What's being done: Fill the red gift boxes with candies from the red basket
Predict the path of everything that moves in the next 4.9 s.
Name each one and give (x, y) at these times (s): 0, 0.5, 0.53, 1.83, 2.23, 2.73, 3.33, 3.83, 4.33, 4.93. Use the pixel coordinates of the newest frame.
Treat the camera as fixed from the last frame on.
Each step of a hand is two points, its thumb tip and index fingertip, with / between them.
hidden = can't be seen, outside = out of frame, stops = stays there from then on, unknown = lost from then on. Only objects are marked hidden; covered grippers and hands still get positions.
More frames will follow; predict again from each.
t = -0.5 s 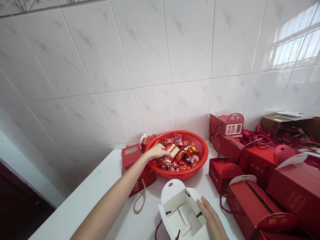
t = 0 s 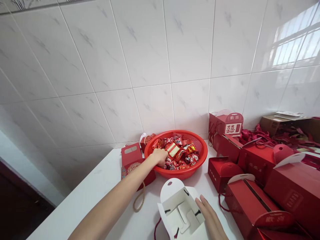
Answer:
red gift box with dark red cord: hidden (183, 219) (183, 221) hidden (183, 218) (184, 222) (184, 222) (184, 227) (191, 234) (192, 228)
red snack packet with printed characters: hidden (169, 168) (170, 175) (183, 228) (183, 228) (183, 228) (183, 228) hidden hidden hidden
left hand: (162, 168)/(168, 163) (169, 161)/(176, 161) (171, 167)/(178, 167) (176, 168)/(180, 165) (174, 163)/(178, 164) (181, 179)/(186, 177) (172, 208)/(176, 177) (175, 211)/(180, 182) (187, 232)/(189, 216) (205, 188)/(210, 186)

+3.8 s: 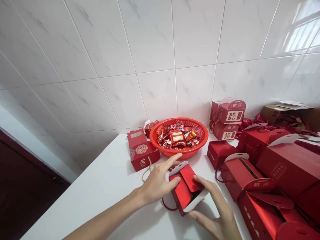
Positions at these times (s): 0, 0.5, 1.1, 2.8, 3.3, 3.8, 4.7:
red gift box with dark red cord: (186, 188) (191, 193) (192, 191) (196, 183) (200, 188) (200, 189) (238, 184)
small closed red gift box: (220, 153) (220, 153) (220, 153) (238, 137) (241, 136) (241, 136) hidden
red gift box with upright rounded tabs: (243, 175) (243, 175) (243, 175) (243, 175) (243, 175) (233, 160) (217, 137)
shiny red gift box with folded flaps: (267, 212) (267, 212) (267, 212) (267, 212) (267, 212) (258, 194) (227, 155)
left hand: (179, 178)/(183, 157) (188, 192)/(190, 182) (205, 161)/(209, 160) (225, 139)/(224, 136) (206, 196)/(206, 174) (202, 206)/(205, 172) (237, 198)/(239, 167)
right hand: (192, 207)/(198, 179) (200, 190)/(199, 181) (192, 196)/(194, 181) (198, 192)/(196, 179) (231, 222)/(224, 215) (256, 223)/(254, 215) (254, 183)/(250, 177)

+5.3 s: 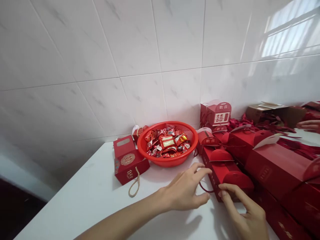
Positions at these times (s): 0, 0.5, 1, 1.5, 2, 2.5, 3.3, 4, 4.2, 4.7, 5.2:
red gift box with tan rope: (131, 165) (130, 167) (155, 191) (176, 193) (178, 196) (178, 201) (184, 208) (177, 203) (176, 205) (176, 206) (180, 204)
left hand: (209, 199)/(214, 174) (123, 174)/(128, 147) (137, 220)/(149, 174) (168, 207)/(170, 179) (178, 197)/(179, 171) (175, 190)/(177, 190) (173, 229)/(179, 172) (167, 186)/(164, 171) (170, 195)/(167, 173) outside/(178, 178) outside/(181, 183)
right hand: (222, 191)/(219, 189) (215, 199)/(212, 198) (192, 201)/(187, 185) (193, 204)/(194, 179) (193, 201)/(190, 180) (196, 199)/(191, 189) (194, 200)/(188, 191) (198, 202)/(185, 192) (192, 205)/(184, 191) (180, 224)/(190, 181) (185, 216)/(194, 176)

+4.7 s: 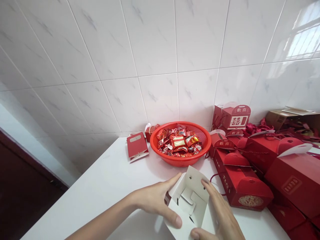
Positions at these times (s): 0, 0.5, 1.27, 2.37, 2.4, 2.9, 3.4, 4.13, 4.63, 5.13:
right hand: (191, 222)/(203, 181) (197, 215)/(208, 177) (197, 215)/(205, 179) (198, 215)/(205, 179) (198, 215)/(206, 178) (198, 216)/(205, 179) (194, 215)/(205, 178) stops

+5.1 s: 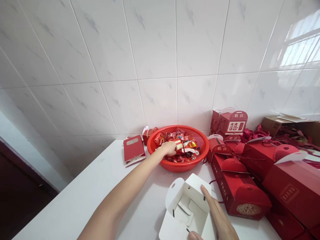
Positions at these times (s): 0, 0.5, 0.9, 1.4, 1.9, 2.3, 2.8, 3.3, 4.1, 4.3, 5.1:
red gift box with tan rope: (187, 210) (187, 211) (187, 212) (188, 213) (187, 209) (187, 211) (187, 212) (187, 212) (192, 215) (190, 218) (191, 225)
plain red snack packet: hidden (181, 143) (192, 175) (188, 212) (188, 212) (188, 212) (188, 212) (188, 212) (188, 212) (188, 212) hidden
left hand: (176, 156)/(176, 153) (179, 143)/(178, 144) (183, 170)/(187, 171) (194, 185)/(204, 184) (175, 165)/(180, 159) (178, 153)/(180, 152) (182, 149)/(181, 146) (179, 150)/(179, 151) outside/(183, 207) (175, 218)/(182, 200) (191, 214)/(197, 197)
right hand: (190, 226)/(202, 186) (190, 226)/(202, 186) (189, 227)/(202, 187) (194, 223)/(202, 187) (194, 219)/(201, 187) (196, 221)/(200, 195) (189, 228)/(203, 188) (190, 230)/(201, 188) (200, 228)/(210, 189) (200, 233)/(208, 195) (201, 218)/(198, 206)

